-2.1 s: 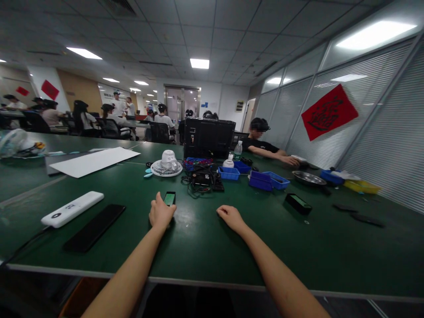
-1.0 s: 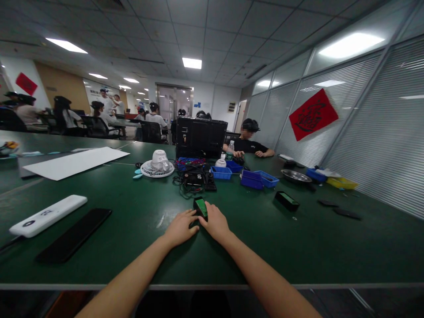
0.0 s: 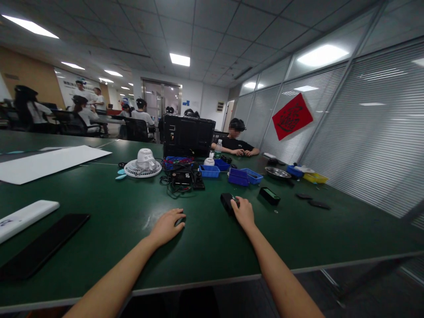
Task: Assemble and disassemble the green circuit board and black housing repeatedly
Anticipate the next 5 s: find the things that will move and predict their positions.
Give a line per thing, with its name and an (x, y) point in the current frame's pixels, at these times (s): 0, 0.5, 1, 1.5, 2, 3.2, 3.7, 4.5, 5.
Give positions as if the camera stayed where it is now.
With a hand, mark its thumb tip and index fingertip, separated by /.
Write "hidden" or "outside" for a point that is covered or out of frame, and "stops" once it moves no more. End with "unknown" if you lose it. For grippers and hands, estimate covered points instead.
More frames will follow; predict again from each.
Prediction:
green circuit board: hidden hidden hidden (244, 203) (244, 203) (244, 203) (242, 200) (222, 202) (225, 201)
black housing: (228, 202) (238, 200) (241, 200) (250, 189) (224, 199) (212, 201) stops
left hand: (183, 224)/(186, 217) (183, 224)/(186, 218) (183, 224)/(186, 218) (183, 224)/(186, 218) (183, 224)/(186, 218) (212, 215)/(209, 203) (211, 214)/(209, 209) (213, 216)/(212, 210) (213, 214)/(215, 213)
right hand: (232, 201)/(236, 198) (244, 200)/(244, 204) (239, 203)/(248, 204) (246, 196)/(255, 191) (230, 207)/(226, 195) (215, 211)/(209, 207) (242, 203)/(250, 204) (225, 206)/(224, 200) (225, 205)/(230, 204)

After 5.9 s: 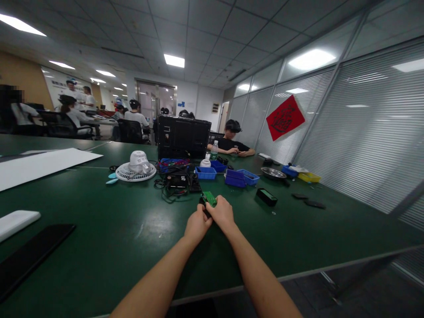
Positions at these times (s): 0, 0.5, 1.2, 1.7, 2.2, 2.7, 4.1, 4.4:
green circuit board: (209, 199) (208, 201) (207, 204) (204, 207) (197, 205) (165, 211) (135, 208) (168, 212)
black housing: (205, 208) (204, 207) (206, 206) (204, 209) (197, 208) (166, 213) (137, 210) (166, 220)
left hand: (210, 218)/(206, 211) (210, 218)/(206, 212) (209, 217)/(205, 211) (207, 215)/(201, 205) (196, 216)/(195, 203) (164, 222)/(162, 207) (142, 214)/(129, 209) (170, 230)/(163, 212)
right hand: (208, 203)/(214, 202) (208, 206)/(214, 204) (208, 206)/(211, 200) (210, 204)/(209, 212) (205, 209)/(202, 215) (204, 210)/(202, 214) (209, 203)/(206, 207) (207, 204)/(204, 208)

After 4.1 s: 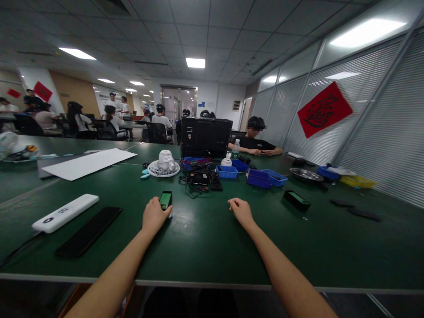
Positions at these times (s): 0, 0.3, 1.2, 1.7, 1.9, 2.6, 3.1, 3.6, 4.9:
green circuit board: (165, 200) (193, 206) (212, 205) (238, 199) hidden hidden hidden hidden (261, 202)
black housing: (166, 201) (191, 213) (209, 207) (235, 201) (240, 201) (252, 201) (254, 201) (258, 200) hidden
left hand: (170, 206)/(160, 200) (194, 222)/(188, 206) (205, 226)/(207, 210) (203, 223)/(205, 214) stops
right hand: (231, 202)/(228, 205) (229, 202)/(226, 206) (210, 214)/(212, 207) (236, 204)/(241, 203) (242, 201)/(246, 202) (260, 197)/(260, 201) (260, 199)/(258, 201) (256, 203)/(266, 205) unknown

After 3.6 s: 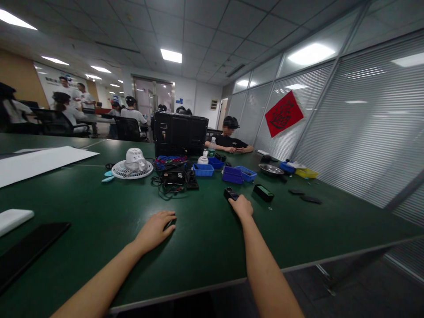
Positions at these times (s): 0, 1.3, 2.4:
black housing: (231, 195) hidden (207, 199)
left hand: (175, 226)/(178, 219) (174, 226)/(178, 219) (192, 219)/(193, 202)

